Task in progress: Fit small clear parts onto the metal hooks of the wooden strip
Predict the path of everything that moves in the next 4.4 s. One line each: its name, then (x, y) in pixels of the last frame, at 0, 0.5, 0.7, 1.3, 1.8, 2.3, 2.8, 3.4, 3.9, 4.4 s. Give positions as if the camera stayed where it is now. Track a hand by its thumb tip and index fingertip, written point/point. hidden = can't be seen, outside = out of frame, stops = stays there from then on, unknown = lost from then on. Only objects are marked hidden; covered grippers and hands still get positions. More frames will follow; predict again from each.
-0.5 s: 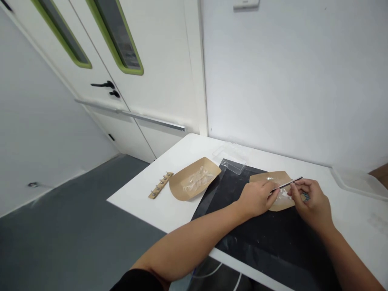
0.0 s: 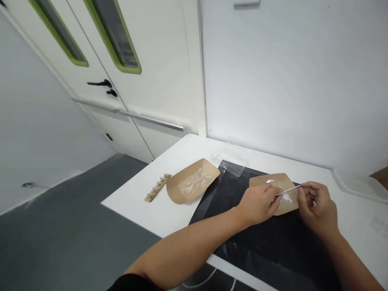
curved black nail file: (289, 190) (283, 184) (278, 185) (272, 180) (266, 188) (261, 187) stops
small clear nail tip: hidden (290, 187) (291, 186) (285, 189) (285, 188) (288, 193) (291, 195) (287, 197) (284, 194) (283, 193)
left hand: (282, 199)/(281, 193) (279, 193)/(281, 188) (279, 192)/(283, 187) (276, 187)/(278, 183) (277, 189)/(278, 182) (286, 193)/(285, 194) (289, 195)/(287, 196) (289, 195)/(283, 195) (287, 194)/(278, 189) (284, 193)/(277, 190)
right hand: (298, 190)/(302, 187) (292, 188)/(295, 188) (294, 186)/(295, 190) (289, 190)/(287, 192) (288, 187)/(294, 187) (292, 192)/(300, 195) (293, 197)/(301, 198) (283, 198)/(290, 201) (278, 197)/(283, 189) (278, 196)/(283, 187)

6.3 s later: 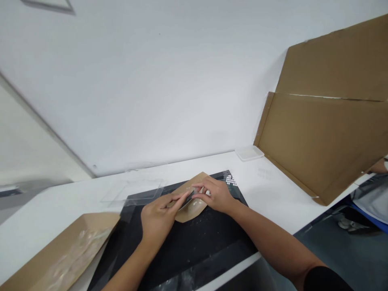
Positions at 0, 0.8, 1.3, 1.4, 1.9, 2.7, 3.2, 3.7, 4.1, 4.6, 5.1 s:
wooden strip with metal hooks: outside outside outside outside outside (216, 245) (209, 215) (207, 216) (208, 214) (209, 214) (204, 217)
small clear nail tip: (192, 194) (196, 194) hidden hidden hidden hidden (204, 179) (201, 188) (203, 186) (202, 186) (194, 213)
right hand: (191, 198)/(192, 187) (195, 196)/(195, 186) (194, 199)/(195, 190) (195, 198)/(197, 189) (201, 189)/(203, 181) (216, 172)/(218, 166) (205, 185)/(205, 178) (205, 193)/(200, 189) (206, 193)/(203, 187) (205, 193)/(203, 185) (196, 219)/(192, 209)

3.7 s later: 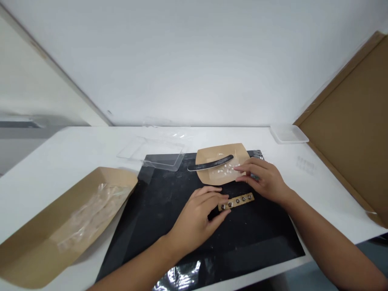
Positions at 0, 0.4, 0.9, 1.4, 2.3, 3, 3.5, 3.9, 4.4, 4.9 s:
small clear nail tip: (235, 169) (235, 166) (236, 166) (225, 199) (227, 200) (226, 201) (226, 198) (225, 205) stops
left hand: (228, 210)/(231, 201) (226, 208)/(230, 206) (227, 208)/(228, 207) (229, 211)/(227, 206) (224, 204)/(227, 204) (221, 203)/(226, 202) (206, 192)/(215, 194) (221, 207)/(225, 211) (224, 205)/(227, 208) (225, 205)/(225, 211)
right hand: (239, 177)/(234, 169) (238, 175)/(235, 167) (239, 176)/(237, 165) (227, 207)/(223, 194) (229, 204)/(228, 199) (228, 205)/(231, 203) (231, 202)/(234, 205) (235, 212)/(234, 218) (232, 213)/(228, 211) (224, 207)/(224, 199)

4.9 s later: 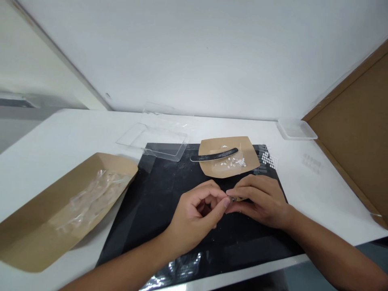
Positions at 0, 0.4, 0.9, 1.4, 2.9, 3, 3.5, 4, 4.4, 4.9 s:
wooden strip with metal hooks: (236, 199) (234, 199) (234, 199) (234, 199) (229, 201) (229, 201) (226, 202) hidden hidden hidden
small clear nail tip: (229, 198) (219, 190) (219, 196) (225, 195) stops
left hand: (229, 199)/(229, 206) (219, 190)/(220, 192) (219, 194)/(211, 186) (225, 195)/(223, 198) stops
right hand: (228, 202)/(228, 193) (225, 209)/(229, 196) (227, 211)/(230, 194) (226, 209)/(230, 197) (226, 214)/(230, 201) (226, 212)/(230, 202) (226, 205)/(233, 207) (227, 207)/(235, 215) (226, 205)/(234, 215) (225, 204)/(232, 214)

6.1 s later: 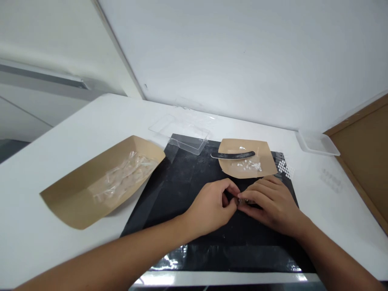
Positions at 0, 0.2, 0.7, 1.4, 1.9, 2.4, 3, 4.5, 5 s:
wooden strip with metal hooks: (245, 200) (246, 200) (249, 199) (250, 199) (249, 201) hidden hidden (252, 198) (256, 196)
left hand: (235, 203)/(240, 199) (235, 206)/(240, 198) (238, 202)/(240, 197) (236, 203)/(236, 191) (236, 202)/(236, 190) (236, 203)/(236, 191) (236, 202)/(236, 191) (246, 202)/(239, 197) (247, 201)/(243, 197)
right hand: (242, 203)/(242, 199) (241, 204)/(241, 195) (241, 208)/(243, 194) (241, 208)/(244, 196) (241, 208)/(244, 201) (242, 203)/(248, 207) (243, 201)/(248, 209) (272, 211)/(268, 194) (259, 194)/(261, 192)

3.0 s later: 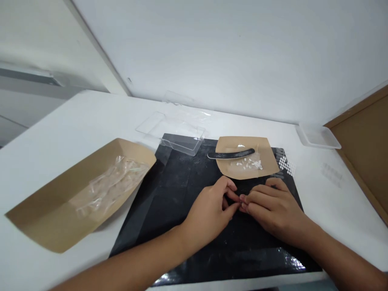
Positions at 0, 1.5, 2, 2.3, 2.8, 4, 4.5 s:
wooden strip with metal hooks: hidden (254, 200) (259, 199) (259, 201) (256, 202) (244, 204) (242, 204)
left hand: (237, 205)/(237, 193) (248, 204)/(240, 199) (249, 204)/(245, 199) (249, 206)/(248, 204) (249, 213)/(247, 204) (240, 209)/(240, 198) (237, 210)/(240, 201)
right hand: (245, 205)/(250, 212) (279, 219)/(273, 199) (262, 197)/(264, 195) (260, 196)/(263, 196) (261, 187)/(261, 187) (247, 213)/(249, 214) (246, 209)/(249, 215)

